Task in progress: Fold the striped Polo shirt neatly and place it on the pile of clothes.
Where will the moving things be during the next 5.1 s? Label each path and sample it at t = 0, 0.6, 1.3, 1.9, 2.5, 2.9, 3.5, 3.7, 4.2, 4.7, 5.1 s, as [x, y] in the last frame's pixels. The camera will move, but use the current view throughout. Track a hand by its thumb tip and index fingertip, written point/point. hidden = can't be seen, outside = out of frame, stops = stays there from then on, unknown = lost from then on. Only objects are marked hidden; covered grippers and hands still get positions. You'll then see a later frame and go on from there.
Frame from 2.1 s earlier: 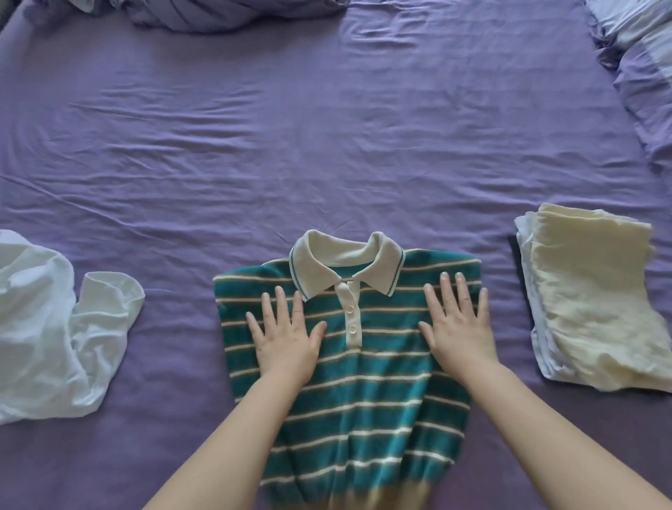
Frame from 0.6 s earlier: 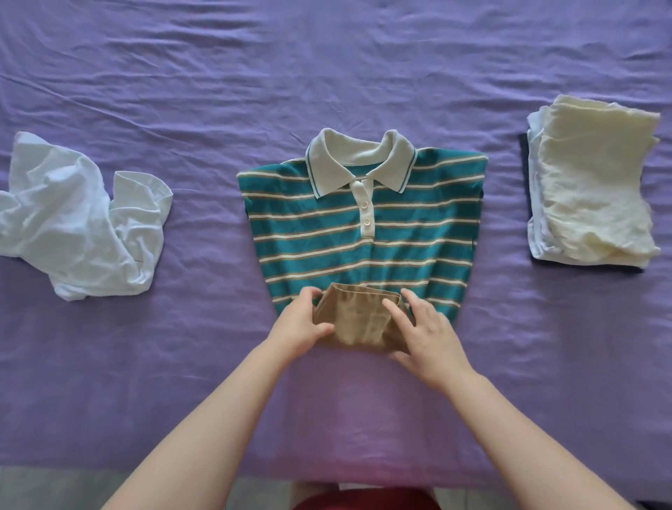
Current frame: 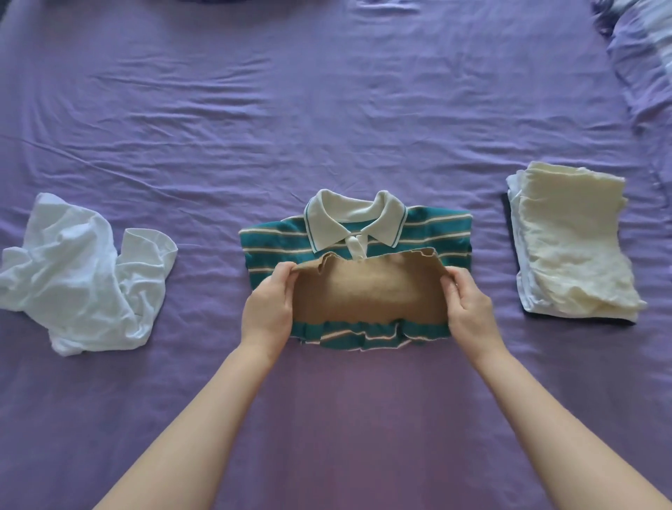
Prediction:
green striped polo shirt: [362, 284] [363, 261] [363, 266] [360, 264] [333, 258] [306, 270] [311, 266] [314, 268] [310, 266] [303, 267] [331, 254]
left hand: [294, 268]/[297, 268] [302, 201]/[295, 216] [384, 264]/[373, 226] [475, 304]/[464, 304] [347, 285]/[347, 278] [267, 295]/[259, 285] [286, 239]/[263, 237] [288, 234]/[257, 248] [284, 239]/[266, 244] [270, 228]/[264, 252] [290, 212]/[278, 230]
right hand: [442, 278]/[432, 274] [429, 210]/[428, 214] [418, 234]/[422, 192] [421, 233]/[426, 218] [376, 205]/[369, 196] [274, 225]/[276, 212] [355, 248]/[361, 232] [352, 252]/[368, 238] [342, 246]/[360, 229] [328, 245]/[342, 216] [362, 243]/[366, 208]

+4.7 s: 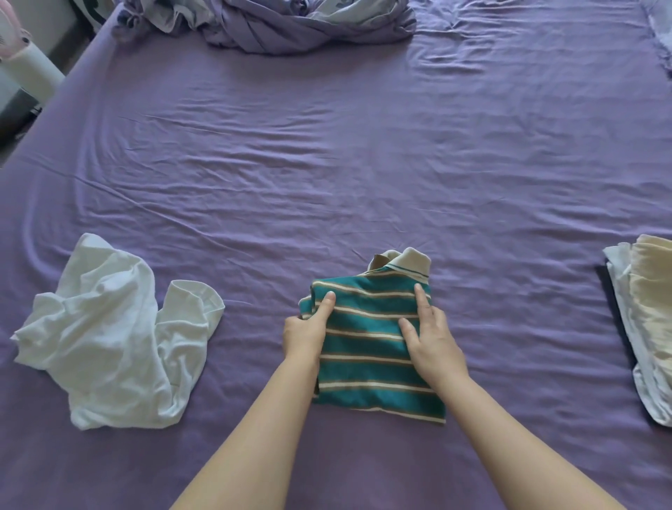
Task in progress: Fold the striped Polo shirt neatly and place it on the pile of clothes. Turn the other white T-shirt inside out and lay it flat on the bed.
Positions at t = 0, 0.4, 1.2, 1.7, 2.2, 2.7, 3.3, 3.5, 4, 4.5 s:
green striped polo shirt: [373, 342] [414, 334] outside outside outside stops
white T-shirt: [116, 336] [116, 336] [116, 336] [116, 336] [116, 336] [116, 336] [116, 336] [116, 336] [133, 328] [123, 344]
left hand: [336, 291]/[320, 315] [368, 280]/[348, 298] outside/[658, 278] outside outside [581, 383]/[552, 335] [263, 422]/[243, 387] [155, 428]/[144, 400] [93, 390]/[107, 375] outside
right hand: [401, 316]/[417, 282] [447, 320]/[453, 278] outside outside outside [641, 354]/[660, 332] [331, 401]/[353, 368] [221, 406]/[246, 371] [145, 384]/[152, 385] [37, 227]/[3, 209]

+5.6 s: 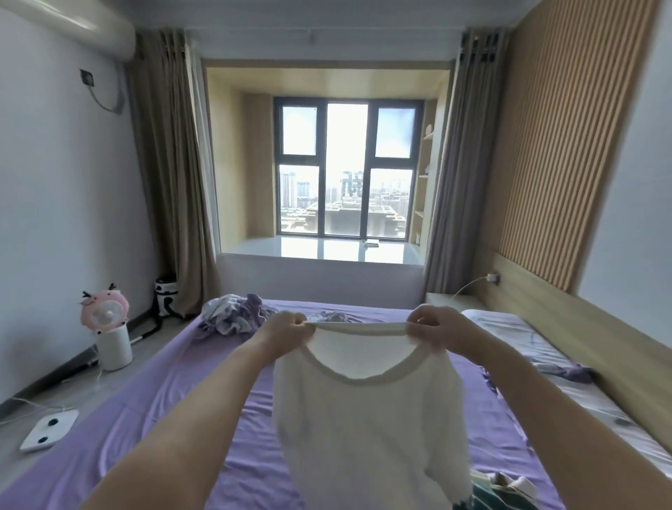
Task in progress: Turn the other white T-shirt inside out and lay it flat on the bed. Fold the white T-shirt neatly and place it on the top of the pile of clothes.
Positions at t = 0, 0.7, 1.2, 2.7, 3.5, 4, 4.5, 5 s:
white T-shirt: [370, 431] [339, 453] [192, 459] outside outside outside outside outside
left hand: [311, 328]/[298, 333] [308, 315]/[302, 320] [217, 304]/[224, 311] [43, 459]/outside [239, 489]/[224, 500] [274, 452]/[262, 464] [282, 443]/[278, 439] [348, 483]/[365, 465]
right hand: [406, 328]/[407, 328] [445, 391]/[444, 381] [272, 460]/[279, 386] [242, 489]/outside outside [339, 467]/[354, 474] [338, 455]/[344, 456] [361, 498]/[366, 477]

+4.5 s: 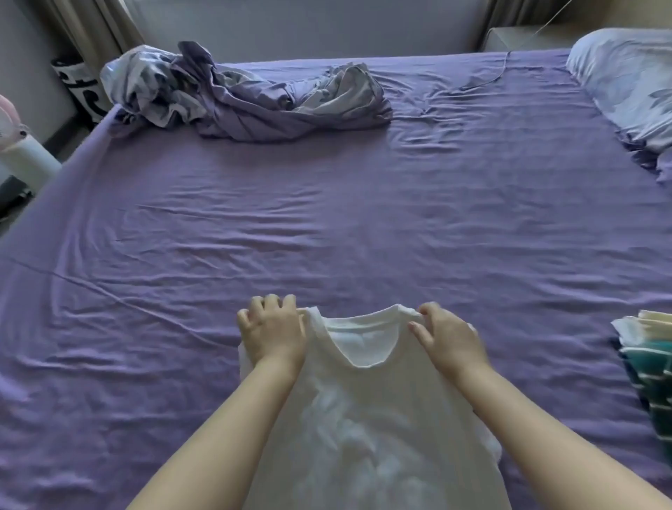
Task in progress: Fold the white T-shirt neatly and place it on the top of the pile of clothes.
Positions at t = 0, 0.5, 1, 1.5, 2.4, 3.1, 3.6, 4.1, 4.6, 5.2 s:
white T-shirt: [370, 436] [364, 448] [379, 438] [375, 457] [360, 471] [365, 483] [367, 490] [367, 495] outside outside
left hand: [300, 308]/[290, 299] [430, 354]/[458, 323] [439, 320]/[438, 322] [363, 351]/[376, 327] [242, 333]/[220, 335] [243, 358]/[223, 368] [230, 409]/[216, 390] [208, 415]/[181, 383] outside outside
right hand: [412, 317]/[420, 317] [460, 378]/[460, 340] [486, 361]/[490, 338] [429, 430]/[425, 393] [268, 407]/[277, 362] [281, 432]/[288, 383] [247, 429]/[261, 381] [254, 458]/[263, 404] outside/[406, 485] outside

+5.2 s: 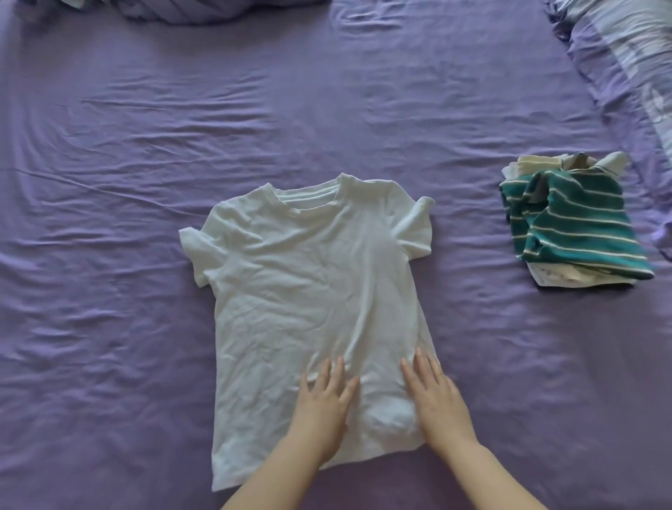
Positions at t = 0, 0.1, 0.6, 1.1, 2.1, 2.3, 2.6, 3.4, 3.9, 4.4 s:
white T-shirt: [315, 321] [315, 321] [317, 324] [318, 314] [330, 317] [330, 317] [327, 318] [311, 319] [302, 315] [319, 316]
left hand: [343, 414]/[356, 370] [348, 427]/[358, 380] [394, 391]/[414, 367] [419, 273]/[424, 273] [332, 423]/[342, 381] [281, 407]/[253, 376] [272, 413]/[240, 387] [223, 408]/[227, 406] [235, 407]/[218, 410] [265, 336]/[265, 301]
right hand: [428, 424]/[407, 375] [428, 406]/[404, 364] [442, 389]/[447, 371] [446, 389]/[444, 382] [387, 451]/[376, 413] [376, 503]/[358, 457] [349, 438]/[343, 436] [225, 311]/[207, 311] [207, 289]/[208, 287] [307, 281]/[309, 256]

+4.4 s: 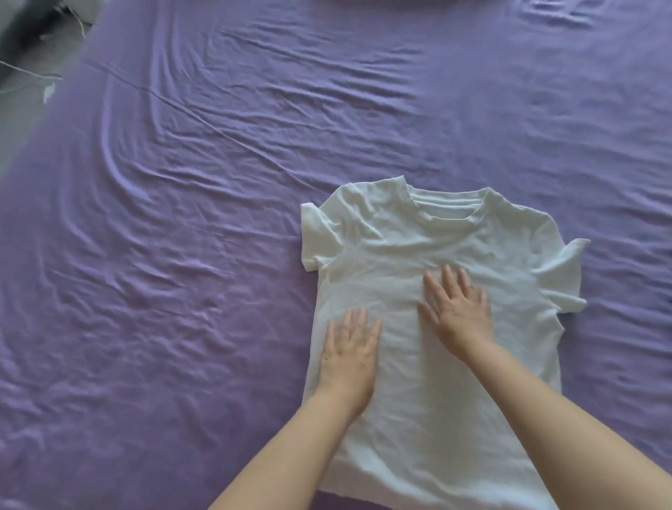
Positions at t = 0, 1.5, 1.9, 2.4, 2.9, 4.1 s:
white T-shirt: [436, 347] [453, 282] [464, 290] [445, 305] [437, 309] [436, 310]
left hand: [366, 348]/[375, 309] [541, 219]/[541, 218] [589, 221]/[553, 212] [483, 234]/[494, 203] [325, 216]/[315, 188] [353, 245]/[360, 231]
right hand: [420, 300]/[426, 271] [567, 270]/[578, 272] [529, 275]/[541, 243] [488, 312]/[489, 286] [368, 274]/[367, 246] [392, 271]/[376, 235]

